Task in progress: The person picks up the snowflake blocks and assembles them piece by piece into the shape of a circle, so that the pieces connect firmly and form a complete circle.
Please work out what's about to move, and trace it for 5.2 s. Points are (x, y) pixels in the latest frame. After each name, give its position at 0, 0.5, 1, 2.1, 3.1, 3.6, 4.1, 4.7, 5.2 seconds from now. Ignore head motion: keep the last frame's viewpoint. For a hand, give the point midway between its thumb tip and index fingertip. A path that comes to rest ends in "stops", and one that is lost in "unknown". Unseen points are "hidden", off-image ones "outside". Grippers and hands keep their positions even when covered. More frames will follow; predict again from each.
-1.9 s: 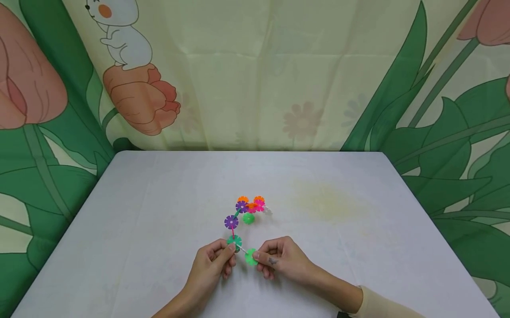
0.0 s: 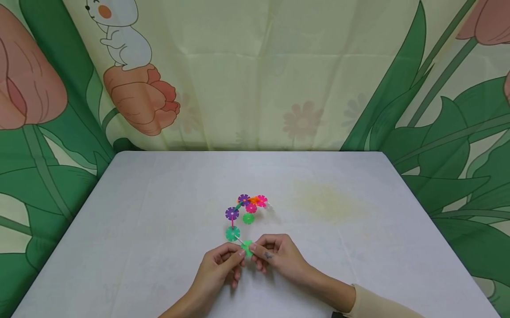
multicolored snowflake block chain: (239, 208) (236, 205) (227, 199) (237, 201) (236, 203) (236, 203) (238, 204) (240, 206) (241, 208)
light green snowflake block: (247, 248) (243, 246) (232, 241) (236, 243) (235, 243) (236, 242) (237, 243) (240, 245) (241, 247)
green snowflake block: (249, 218) (249, 218) (249, 218) (249, 218) (253, 222) (262, 225) (261, 238) (254, 245) (252, 248)
left hand: (249, 255) (247, 251) (236, 244) (238, 246) (237, 246) (238, 245) (239, 246) (243, 248) (244, 250)
right hand: (252, 254) (247, 253) (248, 248) (251, 222) (259, 226) (265, 236) (266, 250) (261, 256) (259, 257)

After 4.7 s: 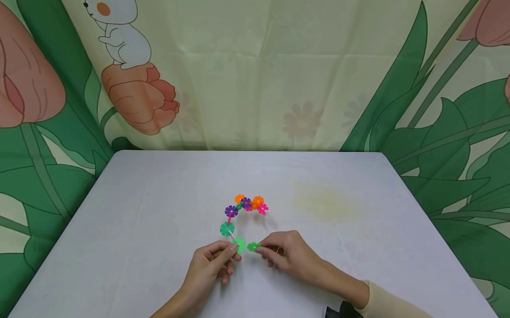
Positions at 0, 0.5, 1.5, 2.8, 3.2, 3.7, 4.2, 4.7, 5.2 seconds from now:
light green snowflake block: (239, 246) (240, 248) (239, 248) (240, 250) (242, 251) (241, 249) (231, 242) (224, 238) (225, 239)
green snowflake block: (253, 246) (251, 249) (248, 250) (249, 251) (249, 253) (248, 250) (243, 246) (234, 243) (236, 243)
left hand: (242, 249) (243, 251) (241, 254) (243, 256) (244, 257) (245, 255) (239, 249) (229, 246) (231, 246)
right hand: (260, 257) (258, 258) (255, 257) (255, 257) (254, 259) (254, 259) (250, 255) (268, 213) (267, 201)

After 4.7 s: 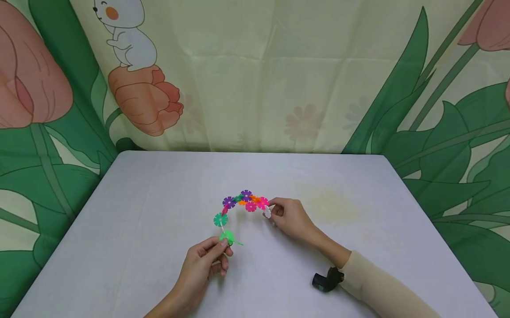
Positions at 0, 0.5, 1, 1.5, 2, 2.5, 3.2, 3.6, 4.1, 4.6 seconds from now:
multicolored snowflake block chain: (237, 199) (240, 199) (240, 199) (241, 199) (241, 200) (246, 205) stops
light green snowflake block: (227, 238) (229, 239) (228, 238) (229, 238) (230, 238) (235, 243) stops
green snowflake block: (237, 243) (240, 243) (239, 242) (240, 243) (241, 243) (246, 248) stops
orange snowflake block: (260, 202) (260, 202) (262, 202) (276, 208) (286, 220) (264, 254) (258, 253) stops
left hand: (232, 245) (234, 246) (234, 244) (235, 244) (236, 244) (241, 249) (242, 250) stops
right hand: (270, 214) (269, 202) (271, 206) (280, 213) (291, 229) (271, 263) (263, 260) stops

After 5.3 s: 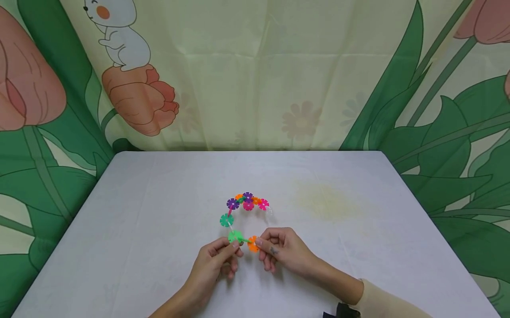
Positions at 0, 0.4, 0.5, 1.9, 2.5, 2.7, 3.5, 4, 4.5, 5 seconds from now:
multicolored snowflake block chain: (240, 201) (236, 195) (234, 194) (227, 187) (228, 192) (233, 193) (236, 196) stops
light green snowflake block: (236, 238) (228, 233) (226, 231) (216, 226) (217, 227) (221, 228) (223, 231) stops
green snowflake block: (245, 241) (237, 237) (236, 236) (227, 230) (227, 232) (231, 234) (232, 237) stops
orange snowflake block: (254, 244) (246, 240) (244, 239) (236, 233) (236, 234) (241, 236) (242, 240) stops
magenta snowflake block: (249, 206) (249, 206) (249, 206) (250, 205) (264, 220) (258, 228) (254, 237) (253, 238) (252, 241) (250, 241)
left hand: (244, 247) (248, 245) (246, 243) (238, 237) (238, 239) (241, 240) (243, 245) stops
right hand: (258, 250) (250, 246) (248, 245) (256, 212) (266, 230) (265, 239) (260, 245) (258, 244) stops

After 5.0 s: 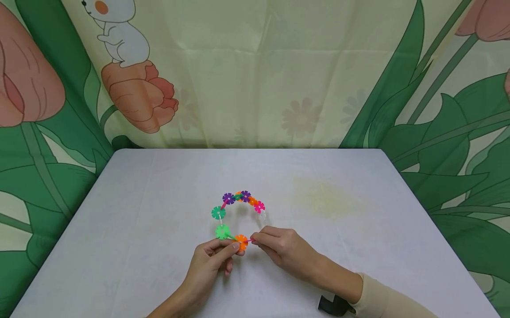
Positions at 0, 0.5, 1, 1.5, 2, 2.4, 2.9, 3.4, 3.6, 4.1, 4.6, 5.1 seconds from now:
multicolored snowflake block chain: (237, 197) (237, 194) (234, 191) (234, 190) (235, 188) (235, 188) (237, 191) (241, 195) (242, 196) (245, 197) stops
orange snowflake block: (240, 196) (240, 196) (240, 196) (240, 196) (244, 199) (260, 199) (275, 222) (264, 238) (262, 242) (262, 244) (262, 247) (261, 248)
right hand: (256, 246) (252, 246) (270, 211) (246, 198) (248, 200) (265, 205) (280, 230) (271, 248) (269, 251) (269, 252) (268, 254) (265, 255)

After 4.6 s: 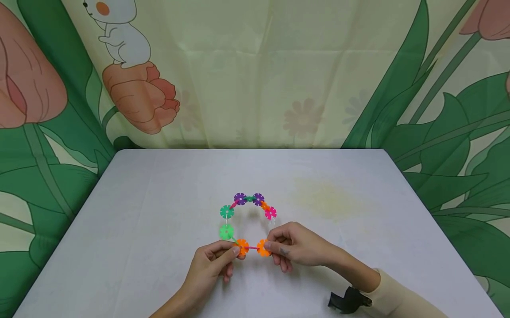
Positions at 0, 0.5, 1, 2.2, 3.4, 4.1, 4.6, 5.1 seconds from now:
light green snowflake block: (226, 232) (225, 232) (224, 233) (221, 231) (222, 230) (223, 219) stops
green snowflake block: (234, 240) (233, 240) (232, 241) (230, 239) (230, 237) (228, 228) stops
orange snowflake block: (241, 247) (241, 247) (240, 248) (238, 246) (238, 245) (234, 237) (227, 235) (228, 236)
magenta snowflake block: (253, 248) (251, 248) (250, 249) (248, 247) (248, 245) (244, 240) (238, 238) (238, 241)
orange snowflake block: (264, 248) (262, 249) (261, 249) (258, 248) (258, 244) (253, 242) (247, 241) (248, 246)
right hand: (269, 255) (266, 256) (265, 257) (263, 256) (261, 252) (256, 249) (250, 251) (260, 252)

